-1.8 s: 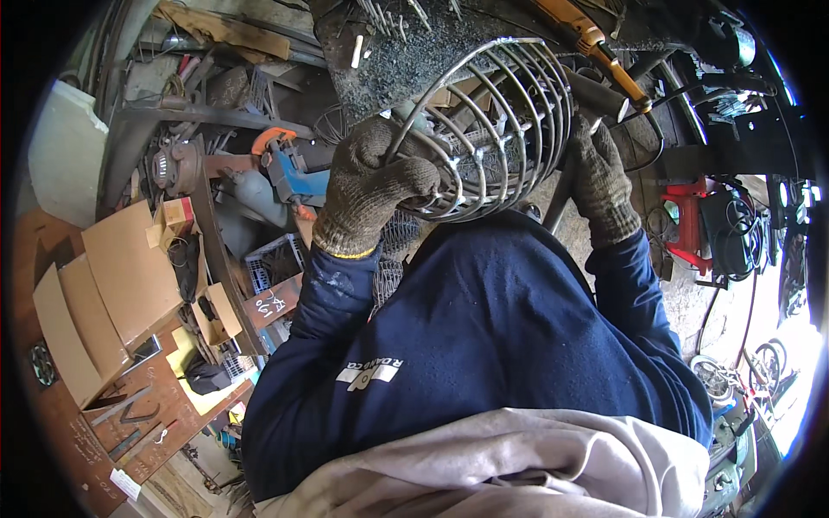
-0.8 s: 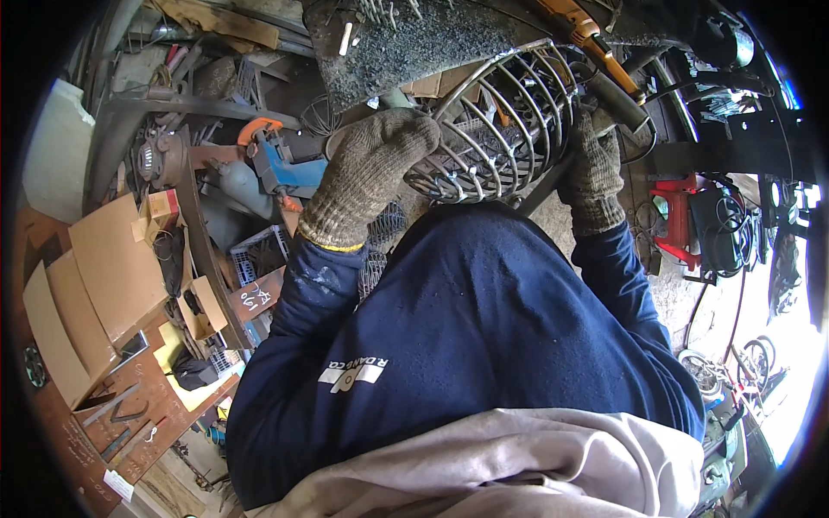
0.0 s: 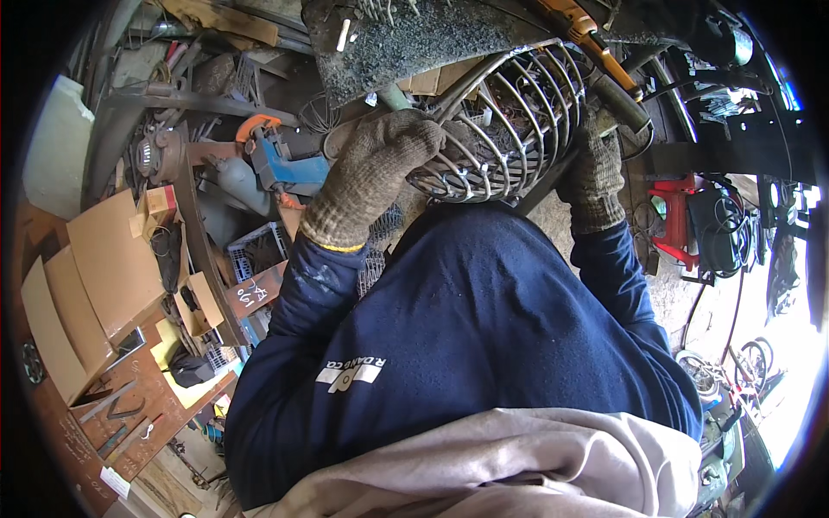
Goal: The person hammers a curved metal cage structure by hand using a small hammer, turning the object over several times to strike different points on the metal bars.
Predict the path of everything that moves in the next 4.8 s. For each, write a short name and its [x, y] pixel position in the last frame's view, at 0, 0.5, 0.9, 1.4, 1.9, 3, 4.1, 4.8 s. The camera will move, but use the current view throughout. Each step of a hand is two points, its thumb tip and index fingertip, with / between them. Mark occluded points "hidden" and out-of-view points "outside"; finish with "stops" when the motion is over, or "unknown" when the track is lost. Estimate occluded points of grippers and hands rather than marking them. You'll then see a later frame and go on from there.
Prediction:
curved metal wire cage: [503, 124] [502, 120] [483, 106] [464, 94] [459, 83] [460, 94] [454, 115] [450, 122]
small metal hammer: [598, 123] [595, 120] [580, 100] [581, 78] [587, 94] [527, 150] [567, 168] [563, 175]
left hand: [428, 135]/[441, 128] [424, 161]/[428, 135] [411, 126]/[417, 107] [369, 84]/[388, 87] [337, 83]/[387, 71] [412, 132]/[411, 116] [410, 140]/[404, 115] [396, 136]/[390, 119]
right hand: [580, 121]/[574, 98] [581, 108]/[571, 92] [565, 85]/[560, 81] [573, 64]/[559, 63] [574, 85]/[559, 77] [502, 176]/[509, 126] [496, 165]/[495, 113] [512, 204]/[511, 147]

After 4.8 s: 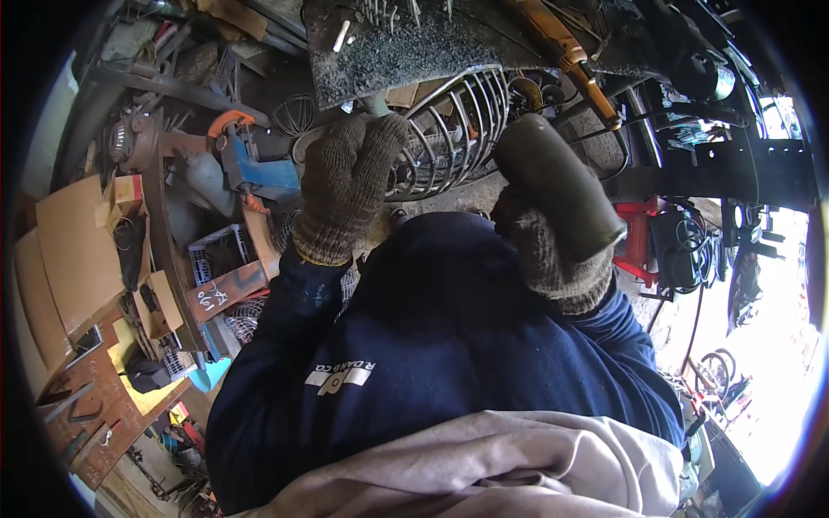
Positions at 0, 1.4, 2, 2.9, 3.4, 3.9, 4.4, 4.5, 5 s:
curved metal wire cage: [447, 133] [476, 143] [476, 147] [487, 115] [475, 89] [456, 80] [442, 63] [451, 69] [447, 61]
small metal hammer: [557, 192] [589, 141] [584, 141] [595, 150] [592, 147] [598, 125] [508, 130] [499, 127] [512, 117]
left hand: [392, 142]/[388, 124] [399, 139]/[410, 131] [395, 120]/[410, 102] [475, 184]/[498, 147] [459, 165]/[497, 134] [416, 104]/[423, 97] [405, 99]/[404, 82] [411, 100]/[405, 79] [400, 108]/[403, 81]
right hand: [508, 216]/[509, 163] [570, 124]/[564, 116] [574, 125]/[566, 112] [618, 125]/[583, 112] [616, 121]/[594, 95] [605, 108]/[592, 78] [489, 140]/[486, 110] [485, 136]/[483, 104] [492, 127]/[485, 92]

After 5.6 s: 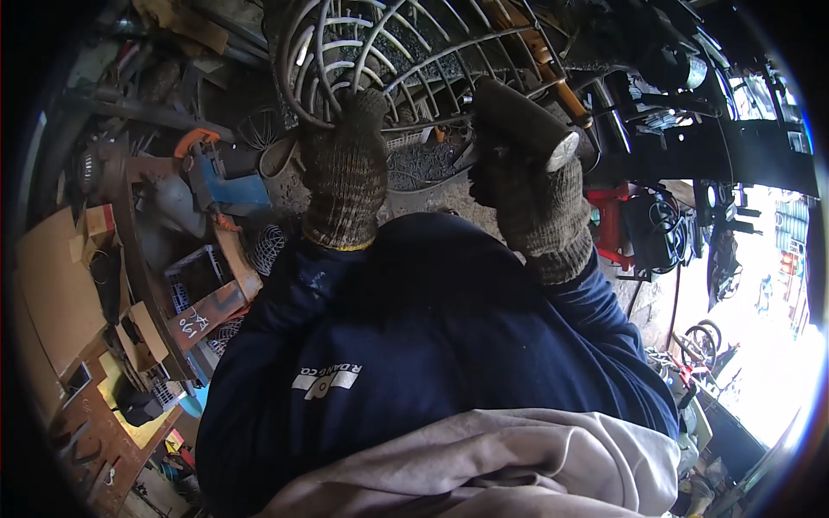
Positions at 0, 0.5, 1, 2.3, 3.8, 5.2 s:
curved metal wire cage: [414, 65] [417, 71] [485, 117] [501, 156] [382, 186] [351, 205]
small metal hammer: [523, 129] [621, 145] [628, 122] [559, 118] [448, 206] [418, 219]
left hand: [372, 121]/[362, 93] [377, 108]/[378, 93] [419, 122]/[447, 166] [495, 158]/[499, 135] [340, 193]/[330, 183] [315, 210]/[313, 202]
right hand: [484, 141]/[477, 108] [603, 130]/[597, 100] [584, 103]/[594, 85] [548, 99]/[537, 83] [436, 250]/[437, 210] [410, 257]/[410, 221]

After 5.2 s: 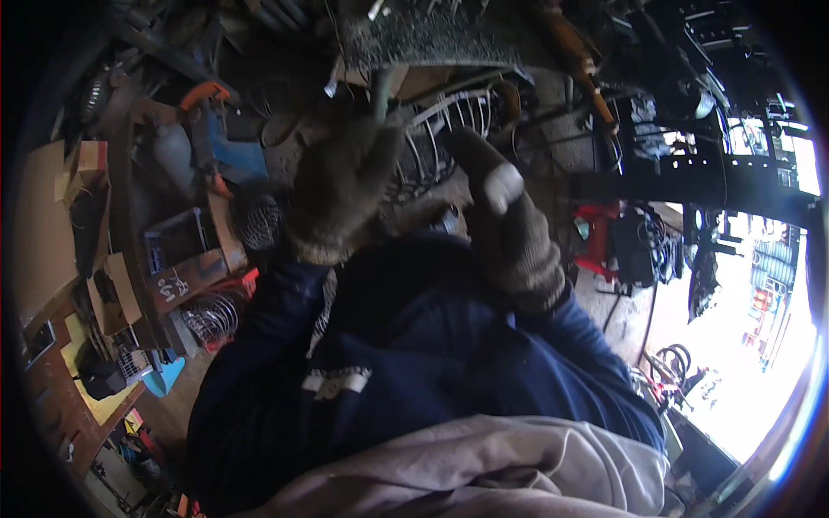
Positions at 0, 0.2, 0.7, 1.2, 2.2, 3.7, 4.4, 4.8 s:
curved metal wire cage: [438, 140] [438, 141] [425, 140] [438, 143] [456, 154] [400, 85] [408, 76] [416, 77]
small metal hammer: [484, 174] [514, 164] [502, 150] [570, 128] [588, 137] [491, 138] [522, 134] [481, 144]
left hand: [401, 136]/[393, 132] [393, 129]/[386, 128] [362, 139]/[367, 118] [356, 150]/[364, 123] [385, 148]/[398, 123] [336, 113]/[340, 89] [317, 101]/[327, 75] [328, 94]/[344, 67]
right hand: [473, 208]/[473, 176] [479, 201]/[481, 178] [503, 188]/[492, 163] [539, 152]/[527, 141] [550, 149]/[549, 147] [471, 188]/[471, 178] [480, 185]/[477, 159] [475, 193]/[474, 175]

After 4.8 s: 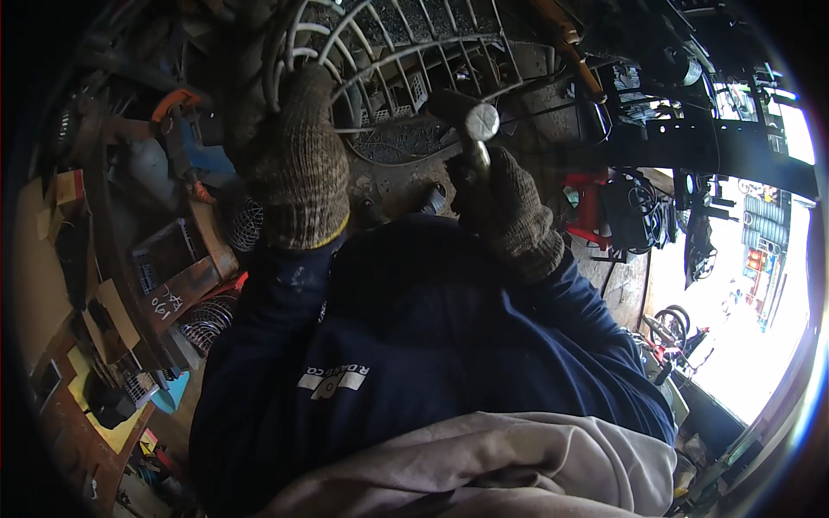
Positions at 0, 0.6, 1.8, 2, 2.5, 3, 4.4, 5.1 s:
curved metal wire cage: [395, 62] [455, 88] [464, 145] [463, 149] [460, 154] [471, 145] [463, 137] [455, 116]
small metal hammer: [469, 127] [626, 95] [577, 91] [573, 94] [558, 100] [584, 106] [557, 100] [534, 167]
left hand: [298, 91]/[313, 58] [363, 97]/[389, 96] [422, 143]/[428, 113] [421, 147]/[431, 118] [432, 145]/[438, 117] [435, 138]/[436, 124] [425, 133]/[413, 111] [410, 109]/[393, 106]
right hand: [466, 179]/[464, 159] [589, 107]/[588, 81] [545, 93]/[535, 95] [545, 94]/[534, 99] [540, 95]/[524, 94] [549, 98]/[540, 97] [526, 92]/[524, 86] [482, 186]/[495, 145]

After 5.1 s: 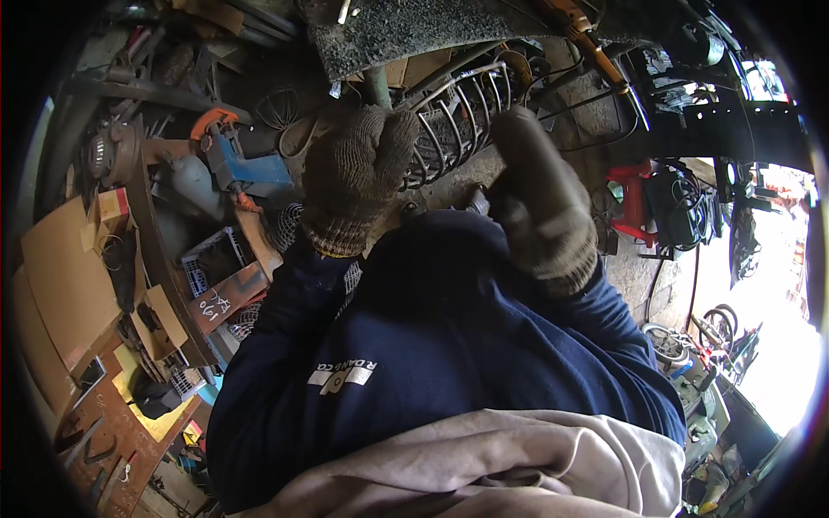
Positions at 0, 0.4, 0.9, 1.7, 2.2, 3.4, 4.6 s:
curved metal wire cage: [453, 124] [443, 120] [440, 115] [446, 128] [444, 127] [435, 113] [462, 131]
small metal hammer: [538, 168] [489, 146] [488, 157] [543, 165] [562, 118] [506, 140] [596, 128]
left hand: [407, 124]/[393, 121] [400, 113]/[386, 117] [391, 117]/[381, 125] [408, 117]/[392, 129] [376, 123]/[382, 116] [374, 134]/[376, 116] [406, 111]/[416, 110]
right hand: [484, 192]/[497, 149] [477, 191]/[485, 148] [485, 182]/[480, 132] [489, 194]/[492, 168] [526, 145]/[533, 116] [484, 170]/[490, 136] [543, 138]/[539, 132]

